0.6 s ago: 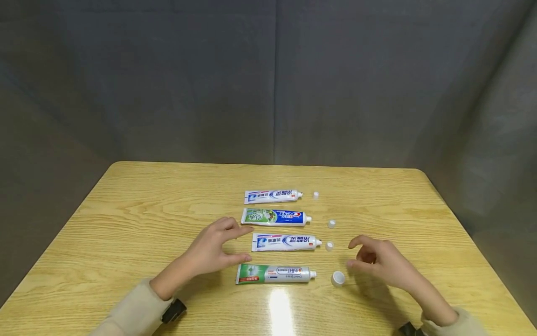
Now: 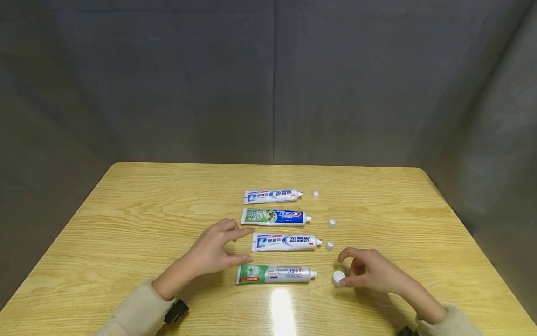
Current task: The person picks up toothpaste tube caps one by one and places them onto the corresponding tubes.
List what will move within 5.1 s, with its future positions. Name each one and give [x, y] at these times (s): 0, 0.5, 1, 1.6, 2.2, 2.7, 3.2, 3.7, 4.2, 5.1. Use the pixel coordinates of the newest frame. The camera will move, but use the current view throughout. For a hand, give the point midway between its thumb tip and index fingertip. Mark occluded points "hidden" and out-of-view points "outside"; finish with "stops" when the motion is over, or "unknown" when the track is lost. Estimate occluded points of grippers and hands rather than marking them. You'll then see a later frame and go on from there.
green and silver toothpaste tube: [274, 274] [274, 274] [274, 274] [274, 274] [274, 274] [275, 274] [276, 275] [277, 276] [278, 276] [279, 259]
large white cap: [338, 278] [338, 278] [339, 274] [337, 268] [337, 263] [335, 263] [334, 263] [335, 262] [337, 264] [338, 256]
left hand: [256, 241] [257, 245] [262, 250] [267, 255] [268, 261] [268, 270] [269, 271] [270, 272] [271, 269] [271, 252]
right hand: [335, 267] [330, 273] [331, 270] [333, 265] [332, 260] [330, 259] [330, 259] [331, 258] [332, 259] [333, 253]

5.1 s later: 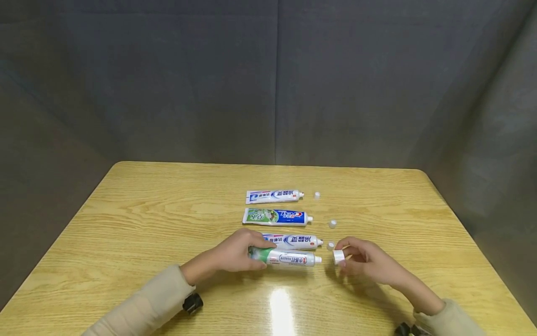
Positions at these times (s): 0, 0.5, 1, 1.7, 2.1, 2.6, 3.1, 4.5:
green and silver toothpaste tube: [280, 258] [280, 249] [281, 244] [282, 244] [282, 243] [285, 242] [288, 246] [288, 249]
large white cap: [339, 256] [335, 248] [331, 243] [327, 242] [327, 241] [329, 240] [333, 246] [333, 249]
left hand: [273, 251] [273, 246] [274, 241] [276, 241] [277, 240] [280, 239] [282, 242] [282, 246]
right hand: [334, 252] [331, 245] [328, 241] [324, 241] [323, 240] [323, 236] [330, 241] [334, 245]

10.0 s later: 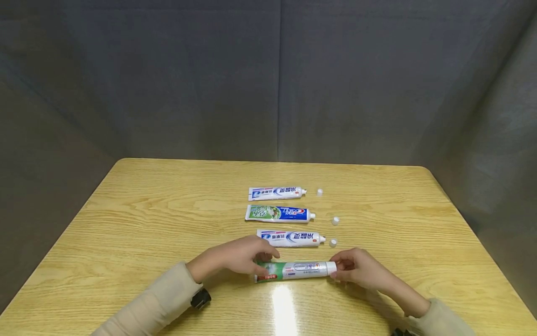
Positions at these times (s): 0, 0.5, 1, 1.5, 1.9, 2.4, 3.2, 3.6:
small white cap: [333, 243] [333, 243] [333, 243] [334, 242] [336, 240] [337, 237] [337, 231] [338, 232]
left hand: [276, 261] [272, 248] [272, 235] [275, 227] [278, 226] [280, 226] [283, 231] [283, 235]
right hand: [327, 266] [334, 245] [331, 239] [329, 240] [332, 239] [335, 234] [335, 229] [335, 229]

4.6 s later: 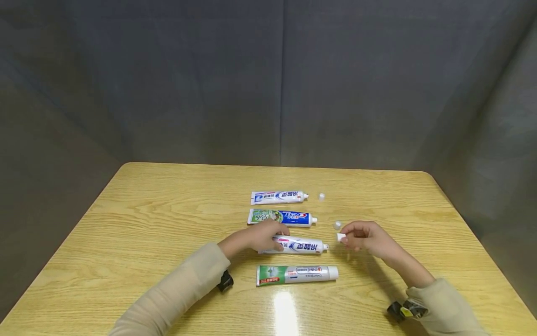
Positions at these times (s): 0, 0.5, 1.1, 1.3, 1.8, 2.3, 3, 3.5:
white toothpaste tube with blue lettering: [293, 245] [291, 244] [292, 232] [292, 232] [293, 230] [293, 230] [295, 229] [297, 232]
small white cap: [341, 237] [343, 238] [341, 237] [338, 234] [337, 231] [333, 231] [332, 230] [336, 233]
left hand: [287, 240] [286, 238] [285, 228] [286, 228] [287, 227] stops

